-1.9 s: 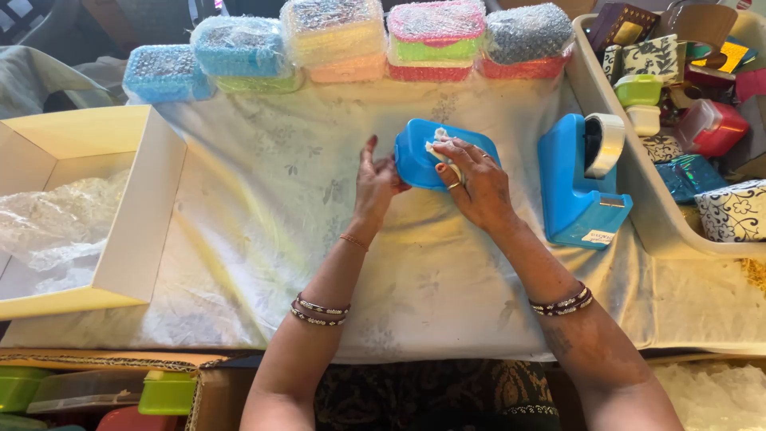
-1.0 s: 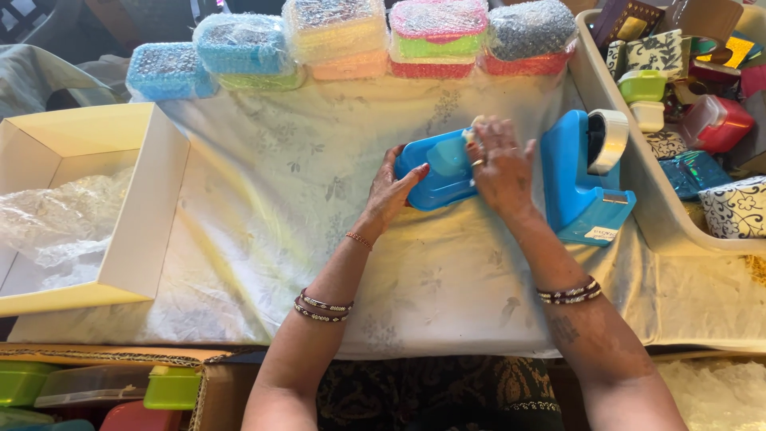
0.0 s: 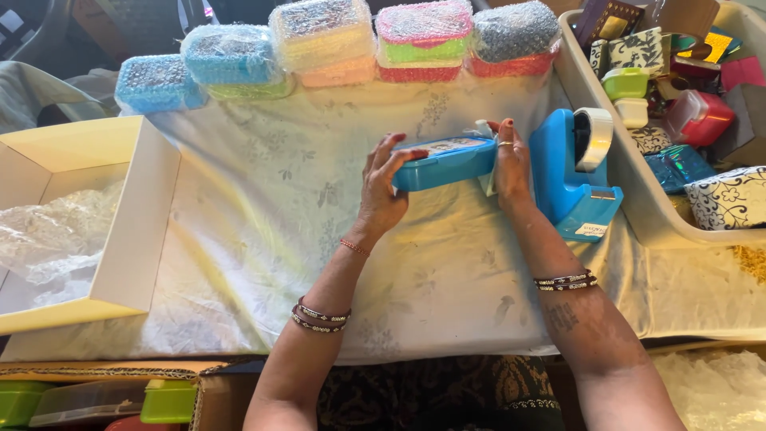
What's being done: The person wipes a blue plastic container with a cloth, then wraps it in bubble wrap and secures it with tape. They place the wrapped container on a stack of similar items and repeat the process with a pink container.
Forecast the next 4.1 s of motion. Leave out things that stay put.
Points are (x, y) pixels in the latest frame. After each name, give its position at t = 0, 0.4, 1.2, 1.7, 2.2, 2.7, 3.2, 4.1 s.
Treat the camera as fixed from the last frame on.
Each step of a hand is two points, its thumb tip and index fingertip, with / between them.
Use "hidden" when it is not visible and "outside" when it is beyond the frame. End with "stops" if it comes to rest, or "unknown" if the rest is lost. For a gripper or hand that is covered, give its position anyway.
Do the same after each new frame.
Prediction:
blue plastic container with printed lid: (444, 163) (434, 161) (447, 170) (441, 170) (439, 166) (446, 168) (446, 167) (435, 207)
small off-white wiping cloth: (486, 153) (486, 156) (392, 168) (466, 121) (463, 123) (417, 150) (413, 154) (457, 146)
left hand: (404, 184)/(422, 153) (375, 165)/(374, 129) (413, 185)/(411, 150) (425, 179)/(412, 149) (424, 176)/(411, 147) (422, 181)/(409, 149) (422, 185)/(409, 149) (429, 187)/(433, 161)
right hand: (507, 121)/(490, 123) (483, 142)/(484, 125) (389, 213)/(383, 170) (455, 146)/(465, 115) (447, 148)/(452, 116) (412, 186)/(407, 149) (403, 195)/(401, 152) (458, 144)/(455, 132)

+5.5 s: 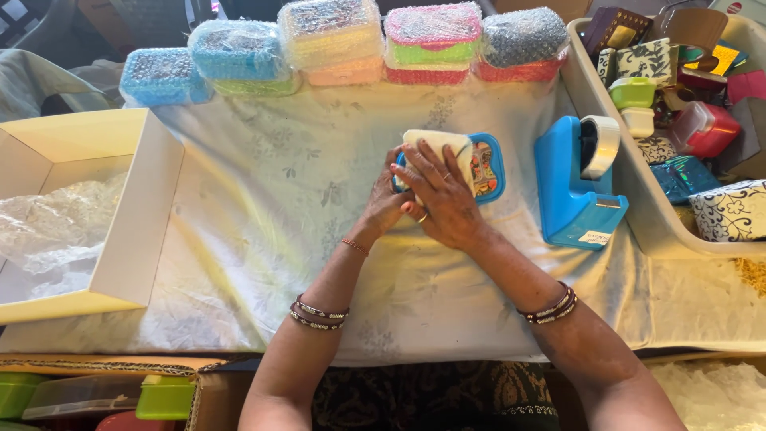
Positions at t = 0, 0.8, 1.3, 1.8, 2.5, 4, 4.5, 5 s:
blue plastic container with printed lid: (449, 170) (448, 169) (444, 171) (443, 173) (441, 173) (426, 163) stops
small off-white wiping cloth: (439, 153) (443, 154) (478, 136) (497, 136) (494, 141) (481, 176) (492, 143) (427, 180)
left hand: (417, 191)/(409, 146) (429, 189)/(411, 148) (429, 189)/(415, 147) (421, 175)/(410, 144) (416, 171)/(406, 144) (386, 154)/(386, 147) (398, 155)/(393, 147) (422, 192)/(429, 176)
right hand: (403, 205)/(395, 165) (409, 203)/(404, 155) (474, 140)/(479, 121) (500, 134)/(483, 134) (499, 134)/(479, 134) (484, 140)/(473, 142) (483, 138)/(490, 129) (426, 195)/(418, 157)

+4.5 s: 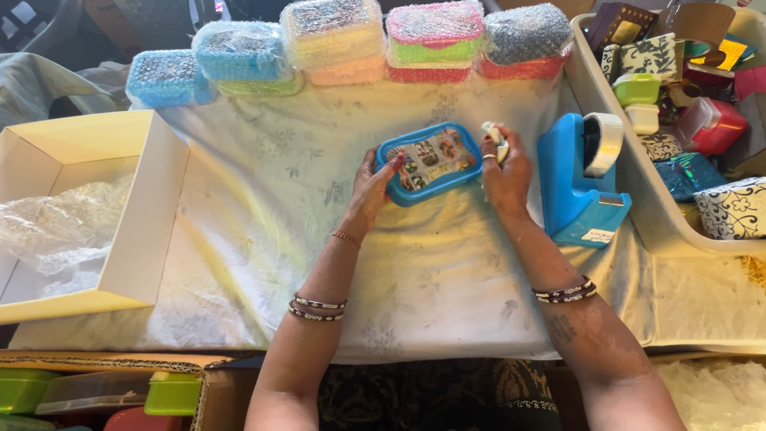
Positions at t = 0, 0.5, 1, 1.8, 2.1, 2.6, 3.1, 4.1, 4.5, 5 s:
small off-white wiping cloth: (496, 144) (428, 181) (360, 139) (327, 160) (327, 160) (327, 160) (327, 160) (320, 163) stops
left hand: (400, 155)/(395, 148) (424, 193)/(431, 177) (336, 139)/(343, 147) (428, 179)/(422, 161) (444, 193)/(435, 183) (449, 190)/(436, 172) (428, 177)/(426, 166) (345, 169)/(339, 155) (419, 189)/(405, 152) (413, 186)/(399, 153)
right hand: (486, 139)/(494, 130) (427, 196)/(419, 158) (427, 179)/(432, 144) (405, 217)/(399, 185) (404, 212)/(396, 173) (411, 213)/(399, 177) (407, 211)/(404, 187) (408, 204)/(415, 166) (414, 205)/(417, 165) (426, 223)/(429, 185)

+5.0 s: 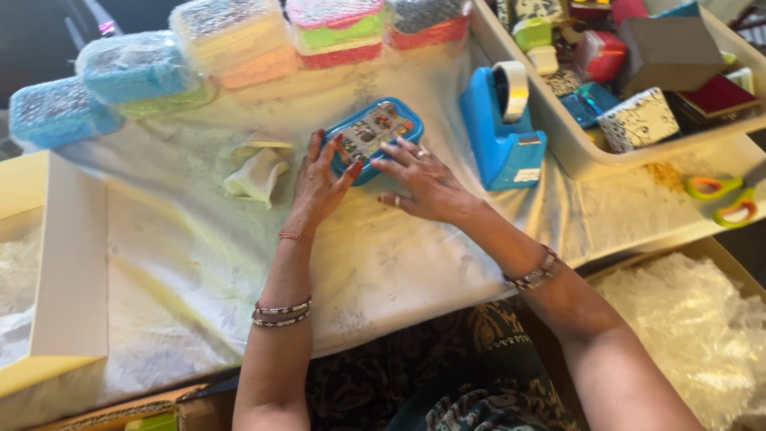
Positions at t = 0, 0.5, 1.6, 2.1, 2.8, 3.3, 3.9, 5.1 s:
large crumpled bubble wrap sheet: hidden hidden hidden hidden hidden (663, 319) (660, 314) (387, 172)
left hand: (360, 167)/(338, 137) (361, 162)/(343, 133) (361, 162)/(343, 136) (360, 163)/(341, 134) (361, 159)/(340, 132) (360, 158)/(341, 130) (361, 158)/(343, 128) (357, 171)/(353, 156)
right hand: (381, 200)/(376, 161) (672, 212)/(683, 209) (689, 176)/(690, 175) (585, 224)/(584, 210) (547, 313)/(539, 311) (603, 305)/(626, 279) (647, 331)/(635, 315) (385, 126)/(381, 95)

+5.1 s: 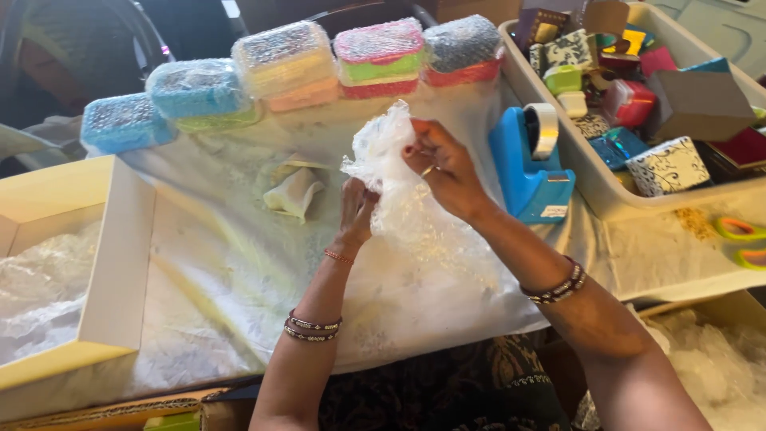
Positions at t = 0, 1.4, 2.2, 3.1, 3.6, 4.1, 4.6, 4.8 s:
large crumpled bubble wrap sheet: (407, 198) (391, 187) (391, 165) (396, 173) (401, 189) (416, 171) stops
left hand: (379, 196)/(376, 182) (349, 171)/(346, 150) (336, 163)/(327, 154) (341, 158)/(316, 135) (370, 182)/(364, 162) (334, 165)/(337, 159) (333, 160)/(331, 156) (335, 161)/(330, 149)
right hand: (408, 156)/(407, 130) (419, 179)/(418, 182) (442, 137)/(436, 146) (413, 157)/(430, 122) (401, 180)/(399, 141) (444, 162)/(429, 131) (456, 158)/(445, 129) (458, 158)/(447, 130)

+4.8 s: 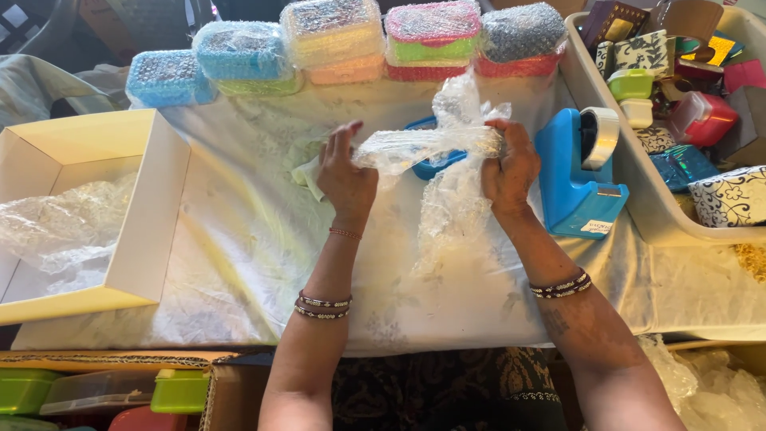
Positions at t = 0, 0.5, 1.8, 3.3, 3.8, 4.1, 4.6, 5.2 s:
blue plastic container with printed lid: (445, 145) (445, 145) (445, 145) (445, 145) (445, 145) (445, 145) (445, 147) (488, 128)
small off-white wiping cloth: (308, 170) (308, 170) (308, 170) (308, 170) (303, 166) (303, 155) (207, 177) (207, 177)
large crumpled bubble wrap sheet: (455, 168) (424, 211) (650, 414) (635, 417) (642, 422) outside outside hidden
small torn bubble wrap piece: (385, 150) (404, 154) (379, 162) (388, 164) (376, 159) (347, 144) (328, 144) (400, 163)
left hand: (366, 144)/(363, 131) (378, 162)/(387, 137) (363, 152)/(362, 149) (369, 154)/(369, 149) (353, 161)/(342, 148) (334, 152)/(317, 145) (306, 141)/(287, 127) (386, 152)/(380, 138)
right hand: (498, 157)/(491, 125) (442, 185)/(429, 155) (686, 383)/(678, 353) (641, 391)/(626, 370) (657, 388)/(658, 382) (567, 343)/(557, 301) (414, 203)/(401, 171) (432, 158)/(435, 134)

